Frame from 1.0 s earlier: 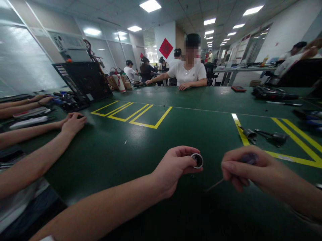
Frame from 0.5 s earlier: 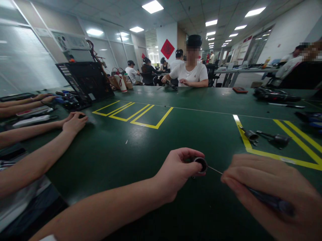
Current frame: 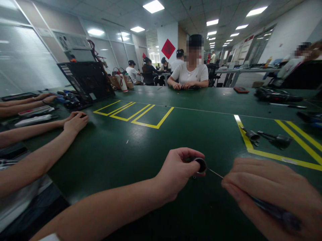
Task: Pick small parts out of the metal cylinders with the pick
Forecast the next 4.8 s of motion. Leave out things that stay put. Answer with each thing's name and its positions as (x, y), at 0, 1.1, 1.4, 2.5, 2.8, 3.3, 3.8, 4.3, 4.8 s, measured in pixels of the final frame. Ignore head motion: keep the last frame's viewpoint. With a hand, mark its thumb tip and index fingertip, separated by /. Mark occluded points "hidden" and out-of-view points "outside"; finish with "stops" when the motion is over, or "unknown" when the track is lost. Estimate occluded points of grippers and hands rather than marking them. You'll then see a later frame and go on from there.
purple-handled pick: (252, 198) (257, 173) (225, 170) (249, 181) (242, 188) (242, 196) (239, 194) (223, 150) (225, 142)
metal cylinder with stem: (199, 165) (193, 154) (195, 152) (198, 156) (197, 159) (196, 159) (195, 158) (168, 124) (181, 127)
left hand: (203, 164)/(205, 158) (198, 158)/(198, 148) (198, 157)/(194, 143) (200, 157)/(199, 150) (201, 158)/(198, 152) (198, 158)/(197, 153) (195, 155)/(194, 150) (169, 129)/(170, 122) (183, 133)/(184, 125)
right hand: (235, 190)/(229, 201) (227, 170)/(227, 184) (211, 164)/(215, 181) (232, 175)/(224, 181) (227, 179)/(220, 186) (227, 183)/(224, 197) (225, 182)/(218, 189) (218, 145)/(215, 149) (231, 136)/(227, 141)

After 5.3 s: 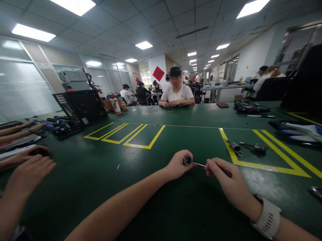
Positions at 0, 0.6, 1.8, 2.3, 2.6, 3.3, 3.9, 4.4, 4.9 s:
purple-handled pick: (211, 168) (206, 168) (206, 168) (206, 166) (205, 164) (206, 165) (203, 165) (203, 165) (205, 165)
left hand: (196, 167)/(191, 162) (196, 166)/(190, 164) (193, 165)/(189, 165) (194, 164)/(189, 162) (194, 163)/(189, 161) (192, 161)/(187, 159) (195, 168)/(190, 164) stops
right hand: (207, 161)/(207, 174) (207, 159)/(204, 170) (205, 159)/(203, 170) (207, 158)/(203, 167) (207, 158)/(203, 165) (206, 159)/(202, 166) (203, 161)/(199, 166) (204, 160)/(199, 166) (206, 157)/(203, 164)

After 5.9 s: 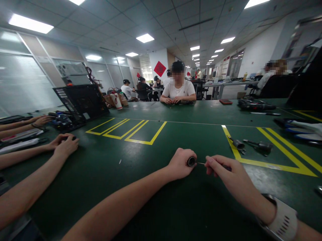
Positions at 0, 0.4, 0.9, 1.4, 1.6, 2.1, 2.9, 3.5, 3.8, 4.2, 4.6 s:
purple-handled pick: (214, 165) (213, 165) (210, 167) (208, 163) (210, 163) (212, 165) (206, 165) (203, 159) (208, 159) (208, 161) (216, 161)
metal cylinder with stem: (191, 161) (189, 159) (185, 155) (182, 152) (183, 152) (188, 159) (186, 153) (186, 153) (182, 151) (185, 154) (187, 155)
left hand: (197, 165)/(195, 162) (196, 163)/(193, 160) (185, 154)/(186, 157) (184, 154)/(186, 153) (187, 157)/(187, 154) (194, 165)/(194, 161) (187, 155)/(189, 155) (188, 155)/(190, 155) (188, 157)/(188, 154) (193, 162)/(193, 157) (193, 163)/(194, 158)
right hand: (206, 158)/(207, 172) (208, 158)/(208, 171) (202, 162)/(202, 172) (207, 160)/(204, 169) (208, 159)/(206, 167) (207, 159)/(207, 170) (200, 165)/(197, 166) (206, 156)/(203, 157) (210, 156)/(209, 157) (208, 157)/(207, 161) (217, 156)/(218, 160)

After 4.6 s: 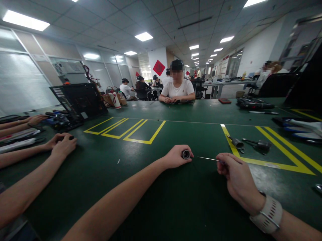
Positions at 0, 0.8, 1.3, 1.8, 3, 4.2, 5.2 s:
purple-handled pick: (215, 160) (204, 162) (204, 160) (165, 225) (191, 144) hidden (234, 163)
metal cylinder with stem: (186, 154) (186, 156) (185, 153) (159, 135) (191, 153) hidden (237, 168)
left hand: (192, 162)/(193, 158) (191, 158)/(190, 159) (189, 156)/(188, 156) (163, 137)/(162, 135) (186, 155)/(185, 145) (253, 156)/(254, 151) (221, 148)/(221, 148)
right hand: (216, 155)/(217, 159) (205, 159)/(203, 165) (208, 156)/(207, 159) outside/(165, 240) (184, 158)/(186, 151) (201, 164)/(200, 161) (235, 170)/(238, 174)

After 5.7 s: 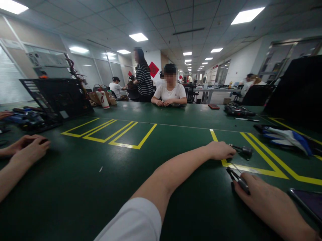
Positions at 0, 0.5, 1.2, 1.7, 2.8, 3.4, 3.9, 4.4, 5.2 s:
purple-handled pick: (238, 171) (231, 155) (244, 156) (223, 203) (223, 198) (226, 204) (221, 206) outside outside
metal cylinder with stem: (241, 183) (232, 166) (213, 145) stops
metal cylinder with stem: (229, 159) (179, 170) (189, 226) (177, 188) (203, 214) (186, 194) (180, 189) (183, 200) (183, 209)
left hand: (233, 157)/(231, 157) (201, 195)/(199, 191) (189, 234)/(201, 221) (179, 188)/(182, 175) (204, 223)/(206, 197) (189, 195)/(189, 177) (185, 195)/(183, 174) (188, 203)/(187, 182) (188, 209)/(189, 194)
right hand: (236, 182)/(241, 186) (227, 164)/(232, 168) (244, 158)/(234, 152) (215, 195)/(216, 212) (211, 192)/(213, 207) (215, 195)/(217, 214) (210, 199)/(214, 218) outside/(211, 239) outside

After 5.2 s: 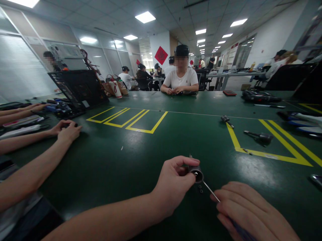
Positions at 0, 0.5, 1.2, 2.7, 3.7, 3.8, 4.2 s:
purple-handled pick: (229, 216) (227, 199) (226, 182) (248, 206) (244, 202) (248, 206) (237, 205)
metal cylinder with stem: (196, 175) (193, 171) (190, 165) (193, 174) (192, 163) (193, 166) (198, 175)
left hand: (199, 178)/(200, 166) (196, 173)/(197, 163) (193, 170)/(194, 156) (197, 173)/(200, 165) (194, 167)/(194, 156) (195, 169)/(196, 157) (202, 177)/(203, 166)

